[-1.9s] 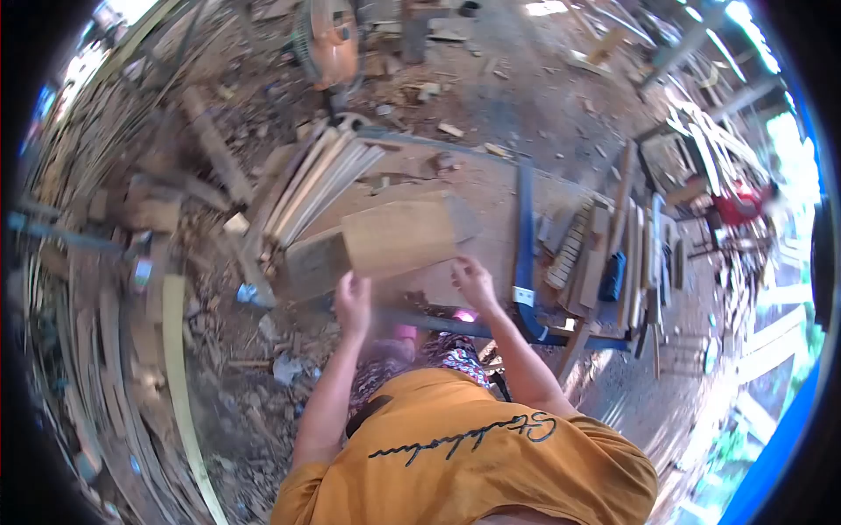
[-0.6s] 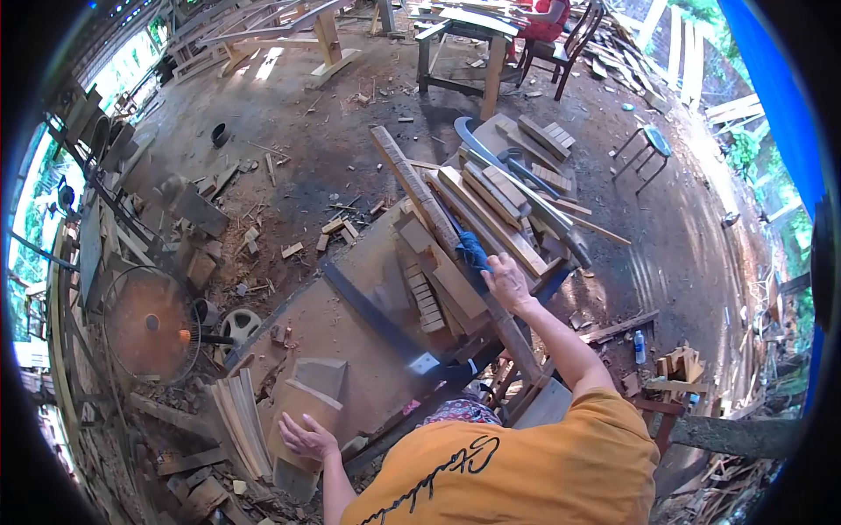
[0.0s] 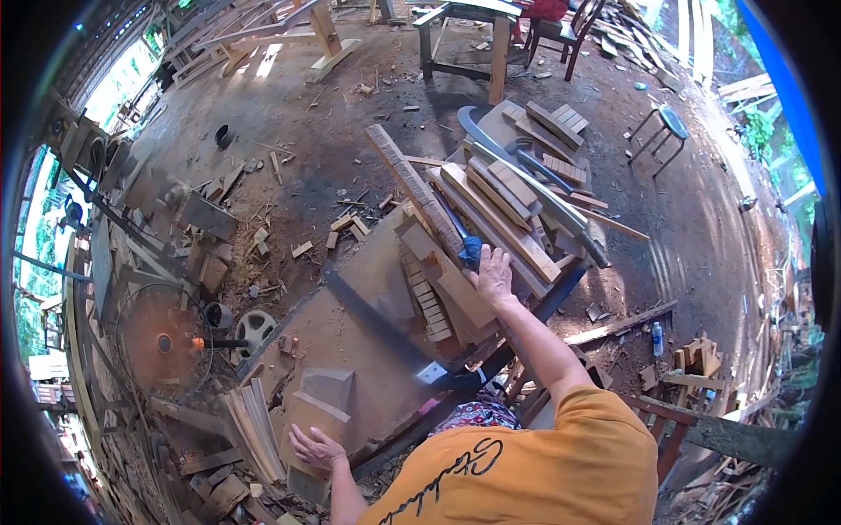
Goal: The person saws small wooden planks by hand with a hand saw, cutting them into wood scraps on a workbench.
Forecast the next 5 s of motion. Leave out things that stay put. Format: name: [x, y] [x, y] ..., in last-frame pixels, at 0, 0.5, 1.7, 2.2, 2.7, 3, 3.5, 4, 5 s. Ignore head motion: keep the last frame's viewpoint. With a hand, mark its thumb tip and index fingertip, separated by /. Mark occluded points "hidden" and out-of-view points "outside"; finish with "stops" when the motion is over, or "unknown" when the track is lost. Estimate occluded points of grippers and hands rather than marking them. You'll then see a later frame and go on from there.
wide light wooden block: [314, 430] hidden [305, 440] [307, 443] [314, 431] [313, 441] [295, 444] [312, 439] [306, 433]
right hand: [468, 273]/[487, 247] [466, 275]/[479, 247] [440, 389]/[441, 363] stops

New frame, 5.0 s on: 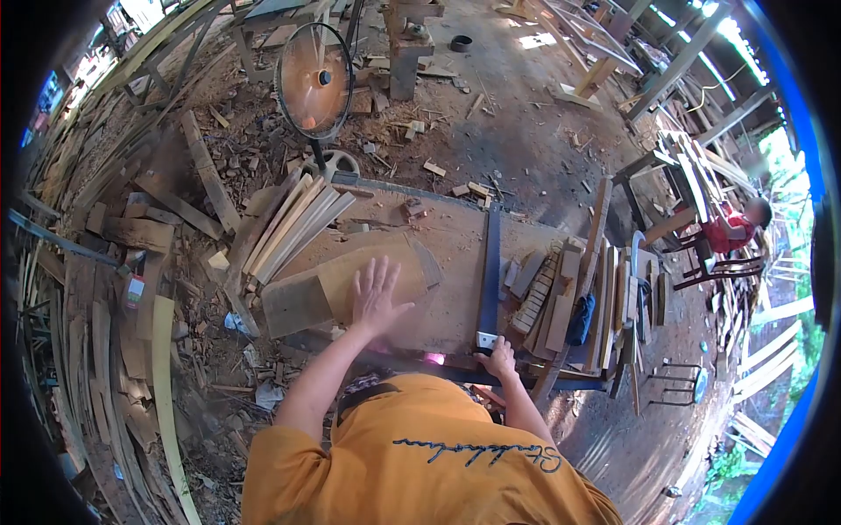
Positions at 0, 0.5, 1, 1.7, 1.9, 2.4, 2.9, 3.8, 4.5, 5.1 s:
hand saw: [490, 283] [491, 290] [492, 288] [490, 289] [491, 287] [498, 288] [483, 287] [433, 294] [421, 279] [428, 289]
left hand: [410, 307]/[397, 264] [378, 315]/[366, 277] [332, 334]/[319, 310] [348, 318]/[320, 296] [345, 315]/[322, 294] [380, 325]/[361, 284] [414, 301]/[399, 258] [402, 243]/[387, 228] [397, 244]/[385, 233] [396, 245]/[383, 234]
right hand: [475, 357]/[498, 341] [481, 362]/[500, 353] [478, 360]/[500, 345] [477, 361]/[501, 345] [477, 360]/[500, 346] [487, 361]/[501, 352] [477, 360]/[483, 351] [446, 345]/[456, 336] [441, 350]/[453, 346] [454, 358]/[464, 354]

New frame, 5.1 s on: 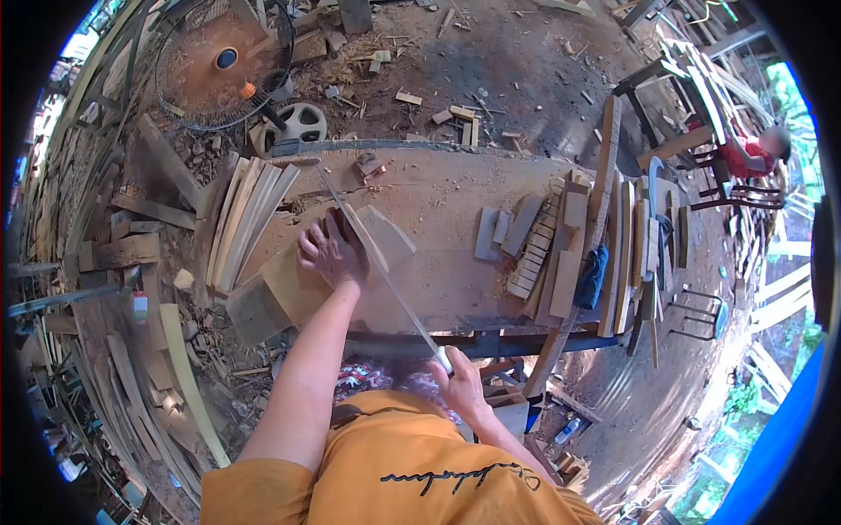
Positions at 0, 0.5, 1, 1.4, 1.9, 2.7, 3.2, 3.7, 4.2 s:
hand saw: [388, 278] [371, 247] [355, 223] [352, 218] [354, 229] [356, 225] [352, 224] [358, 232] [373, 249]
left hand: [345, 225]/[327, 213] [344, 224]/[329, 212] [344, 225]/[330, 214] [348, 225]/[333, 211] [350, 222]/[332, 210] [348, 222]/[334, 212] [337, 209]/[328, 213] stops
right hand: [428, 362]/[442, 352] [409, 329]/[425, 326] [386, 297]/[404, 297] [381, 295]/[400, 295] [387, 286]/[405, 287] [383, 305]/[400, 298] [390, 298]/[404, 292] [402, 306]/[414, 300] [419, 330]/[430, 325]

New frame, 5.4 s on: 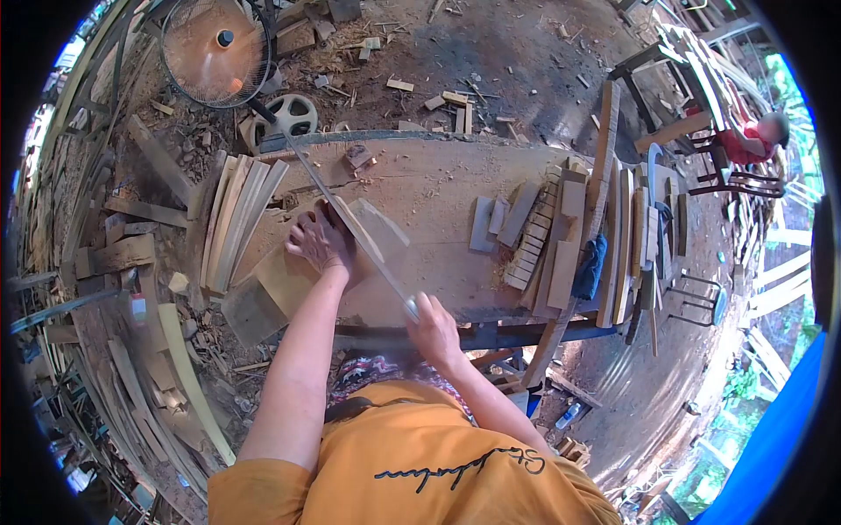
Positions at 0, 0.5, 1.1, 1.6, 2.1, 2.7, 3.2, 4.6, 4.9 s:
hand saw: [359, 236] [348, 221] [368, 251] [361, 247] [353, 226] [362, 238] [373, 258] [374, 263] [370, 253]
right hand: [407, 314]/[417, 307] [394, 296]/[404, 287] [411, 324]/[422, 315] [407, 320]/[416, 310] [399, 308]/[409, 298] [408, 317]/[417, 307] [417, 330]/[427, 319] [420, 346]/[426, 335] [412, 332]/[421, 321]

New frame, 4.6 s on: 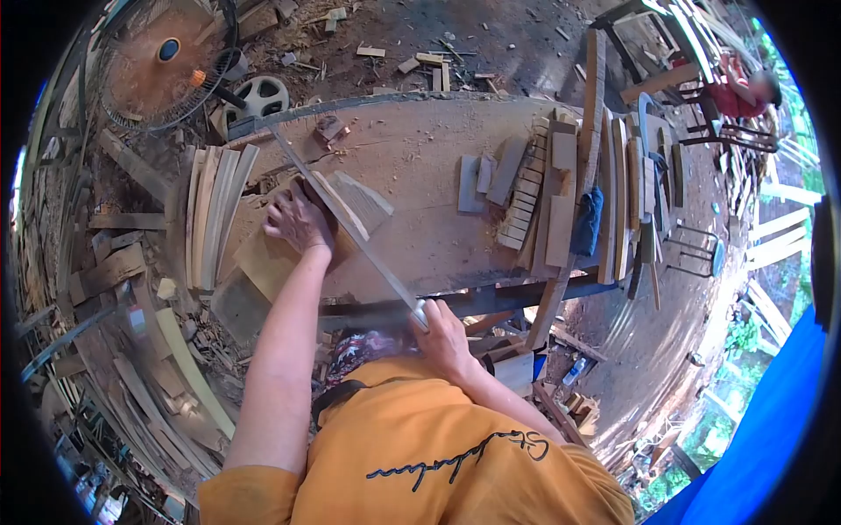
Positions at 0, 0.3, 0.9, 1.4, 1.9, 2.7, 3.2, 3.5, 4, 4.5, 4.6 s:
hand saw: [357, 238] [352, 229] [351, 229] [337, 209] [319, 191] [344, 219] [357, 235] [339, 212] [350, 226] [328, 192] [324, 190]
left hand: [301, 195]/[296, 188] [301, 192]/[295, 186] [305, 188]/[295, 185] [302, 191]/[292, 184] [307, 192]/[293, 179] [298, 183]/[299, 181] [301, 188]/[301, 187] [299, 186]/[300, 188] [298, 188]/[300, 189] [307, 185]/[307, 182] [314, 184]/[307, 185]
right hand: [416, 321]/[420, 308] [405, 307]/[413, 294] [406, 307]/[416, 294] [394, 289]/[400, 277] [375, 270]/[380, 254] [400, 303]/[407, 290] [414, 314]/[422, 295] [393, 286]/[400, 270] [411, 308]/[418, 292] [370, 269]/[381, 256] [367, 267]/[377, 253]

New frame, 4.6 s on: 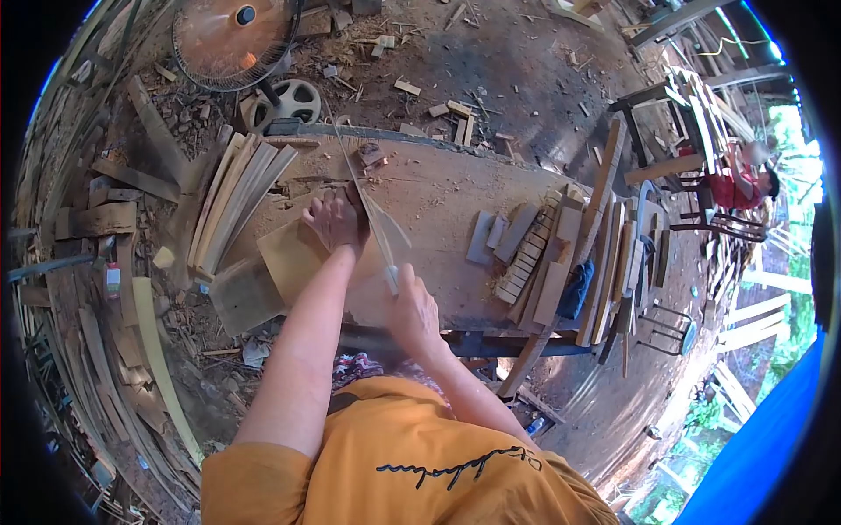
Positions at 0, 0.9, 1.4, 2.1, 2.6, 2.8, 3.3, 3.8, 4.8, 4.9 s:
hand saw: [367, 213] [371, 220] [370, 230] [373, 242] [385, 270] [383, 265] [370, 236] [373, 233] [389, 267] [374, 242]
right hand: [389, 292]/[402, 281] [395, 301]/[407, 290] [397, 315]/[412, 307] [397, 326]/[408, 317] [412, 356]/[423, 346] [411, 351]/[421, 341] [399, 323]/[408, 311] [401, 322]/[412, 308] [425, 342]/[434, 339] [406, 315]/[417, 311]

